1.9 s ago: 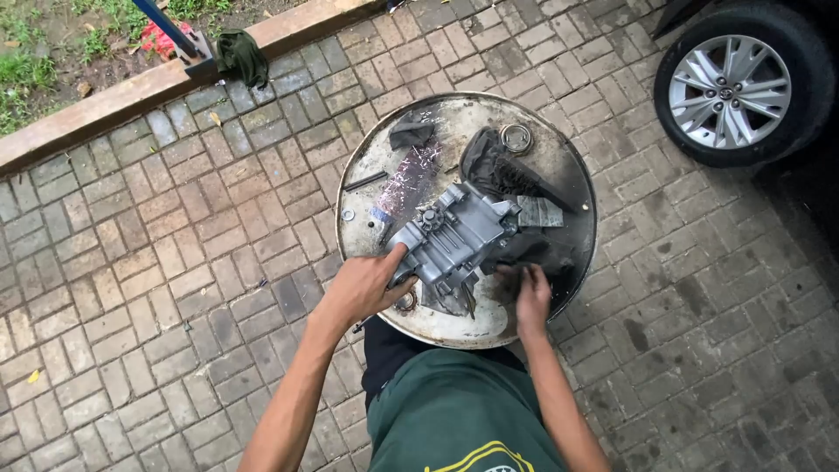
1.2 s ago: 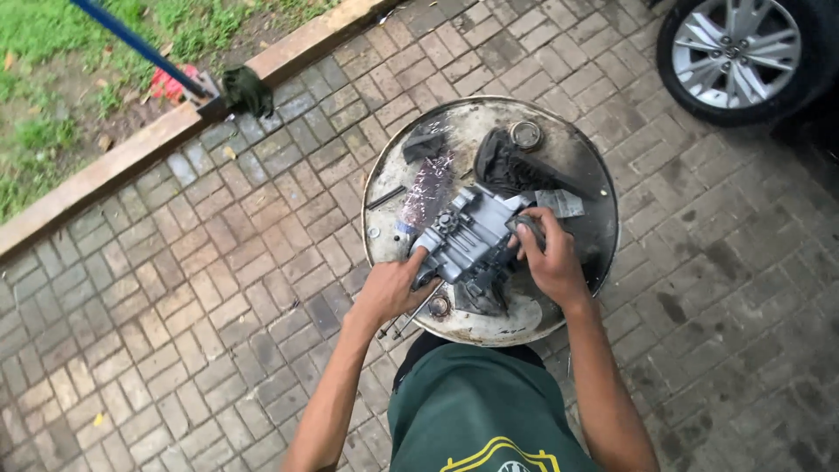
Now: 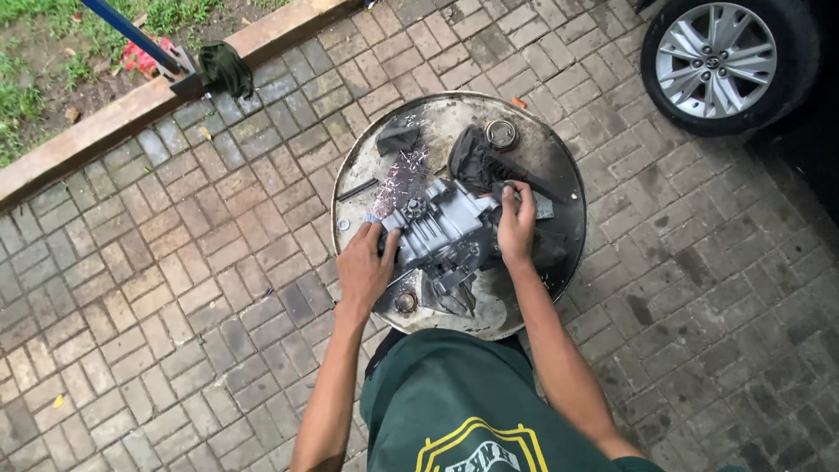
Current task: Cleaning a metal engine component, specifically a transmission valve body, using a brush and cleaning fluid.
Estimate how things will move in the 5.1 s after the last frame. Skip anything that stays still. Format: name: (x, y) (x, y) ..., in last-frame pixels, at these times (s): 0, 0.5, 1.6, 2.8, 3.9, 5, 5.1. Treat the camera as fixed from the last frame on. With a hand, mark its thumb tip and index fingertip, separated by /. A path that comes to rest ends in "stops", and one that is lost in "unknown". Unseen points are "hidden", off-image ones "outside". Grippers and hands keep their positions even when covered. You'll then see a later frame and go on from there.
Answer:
grey metal engine casing: (442, 233) (469, 243) (463, 240) (459, 237) (445, 244) (502, 233) (507, 237)
long dark wire brush: (535, 181) (535, 181) (535, 181) (527, 176) (519, 248) (581, 258) (590, 264)
small dark folded sandpaper: (505, 193) (554, 239) (528, 280) hidden hidden hidden hidden
left hand: (400, 234)/(387, 242) (456, 175)/(434, 192) (512, 177)/(484, 181) (506, 229)/(484, 222) (479, 249)/(463, 229) (545, 251)/(549, 219) (554, 257)/(557, 224)
right hand: (514, 190)/(505, 187) (559, 230)/(558, 227) (538, 270)/(531, 270) (552, 201)/(554, 183) (528, 276)/(519, 275) (566, 258)/(546, 260) (582, 271)/(558, 272)

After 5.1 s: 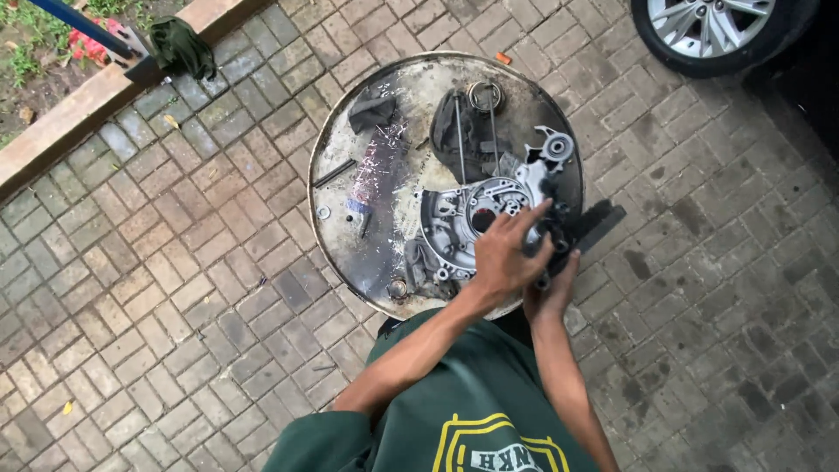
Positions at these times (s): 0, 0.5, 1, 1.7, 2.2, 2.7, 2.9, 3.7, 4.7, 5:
grey metal engine casing: (496, 216) (466, 240) (457, 237) (449, 237) (450, 233) (457, 233) (450, 236) (456, 230) stops
long dark wire brush: (586, 235) (552, 245) (535, 236) (522, 214) (516, 203) (522, 251) (502, 247) (517, 261) (514, 254) (507, 230)
left hand: (546, 237)/(548, 202) (504, 260)/(499, 231) (475, 261)/(466, 232) (403, 202)/(414, 196) (422, 193)/(413, 190) (426, 190)/(417, 187) (425, 192)/(417, 187) (429, 189)/(417, 186) stops
right hand: (577, 246)/(552, 247) (544, 259)/(524, 264) (522, 239)/(522, 231) (512, 241)/(521, 230) (505, 233)/(520, 222) (519, 280)/(529, 269) (513, 273)/(512, 264) (528, 285)/(524, 287) (525, 277)/(516, 284) (518, 253)/(509, 260)

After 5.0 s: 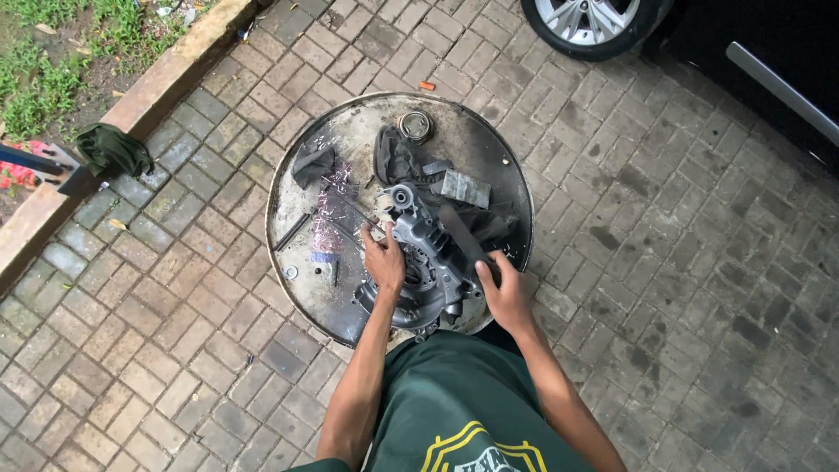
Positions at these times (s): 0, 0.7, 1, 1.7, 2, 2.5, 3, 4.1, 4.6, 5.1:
long dark wire brush: (468, 243) (469, 249) (471, 252) (462, 239) (481, 263) (482, 266) (484, 267) (541, 243) (469, 247) (479, 236)
right hand: (482, 261)/(477, 270) (478, 262)/(480, 267) (489, 270)/(488, 283) (477, 253)/(487, 253) (497, 273)/(500, 293) (499, 277)/(502, 303) (497, 278)/(504, 305) (550, 256)/(539, 280) (485, 259)/(490, 261) (495, 244)/(496, 269)

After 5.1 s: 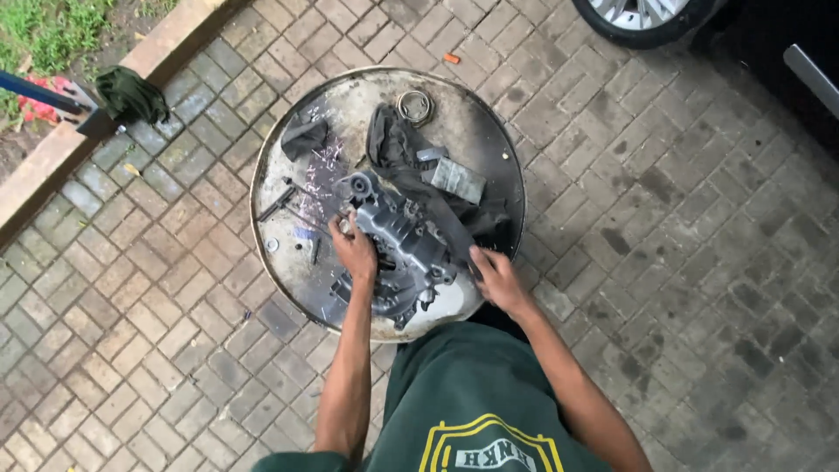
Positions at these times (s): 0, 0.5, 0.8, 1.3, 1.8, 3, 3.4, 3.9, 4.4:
long dark wire brush: (456, 236) (439, 234) (446, 232) (452, 230) (470, 251) (485, 265) (460, 246) (454, 249) (529, 222)
right hand: (471, 247)/(470, 273) (454, 250)/(457, 271) (464, 245)/(468, 273) (470, 244)/(470, 268) (488, 258)/(493, 289) (505, 267)/(516, 297) (482, 256)/(484, 284) (472, 258)/(483, 289) (542, 234)/(535, 262)

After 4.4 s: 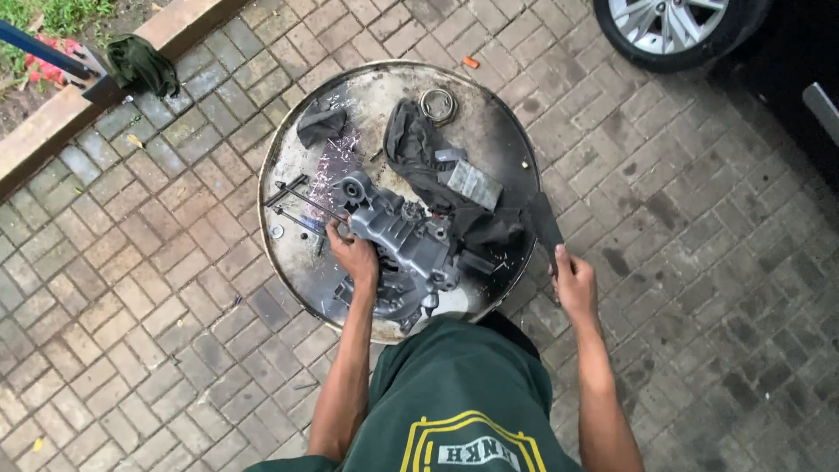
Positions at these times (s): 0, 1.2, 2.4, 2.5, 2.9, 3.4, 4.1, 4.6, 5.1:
small dark folded sandpaper: (476, 264) (476, 276) (483, 254) (481, 257) (483, 259) (480, 256) (479, 254) (465, 254) (473, 240)
left hand: (352, 216)/(348, 218) (365, 211)/(358, 213) (369, 211)/(363, 213) (370, 211)/(363, 212) (370, 212)/(363, 213) (371, 212)/(363, 212) (373, 212)/(364, 211) stops
right hand: (561, 247)/(550, 275) (468, 287)/(473, 275) (468, 253)/(468, 242) (469, 257)/(468, 252) (480, 250)/(475, 254) (473, 254)/(473, 256) (472, 258)/(470, 240) (460, 253)/(454, 251) (469, 249)/(462, 246)

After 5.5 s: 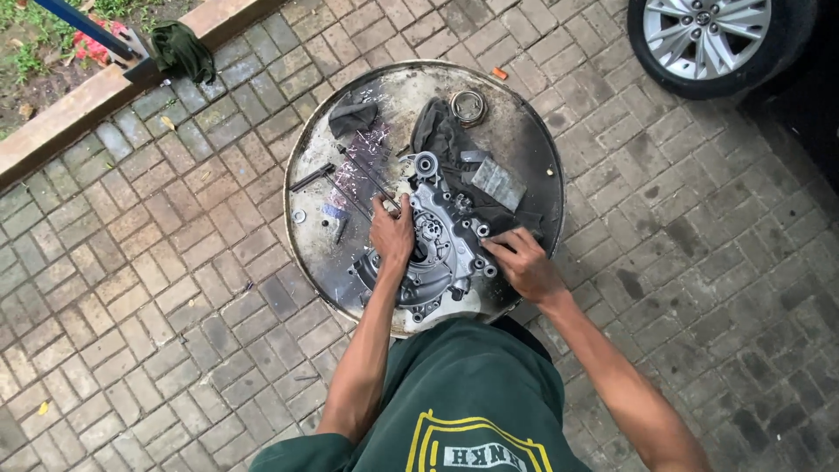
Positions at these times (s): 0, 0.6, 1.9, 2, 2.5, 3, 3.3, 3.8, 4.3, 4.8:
small dark folded sandpaper: (496, 245) (496, 248) (508, 255) (513, 251) (506, 248) (503, 240) (502, 243) stops
right hand: (492, 251)/(483, 246) (488, 250)/(484, 241) (507, 244)/(511, 244) (509, 242)/(509, 244) (502, 248)/(498, 238) (499, 237)/(494, 244) (490, 232)/(494, 241) (484, 240)/(491, 256) (493, 237)/(497, 248) (494, 238)/(495, 249)

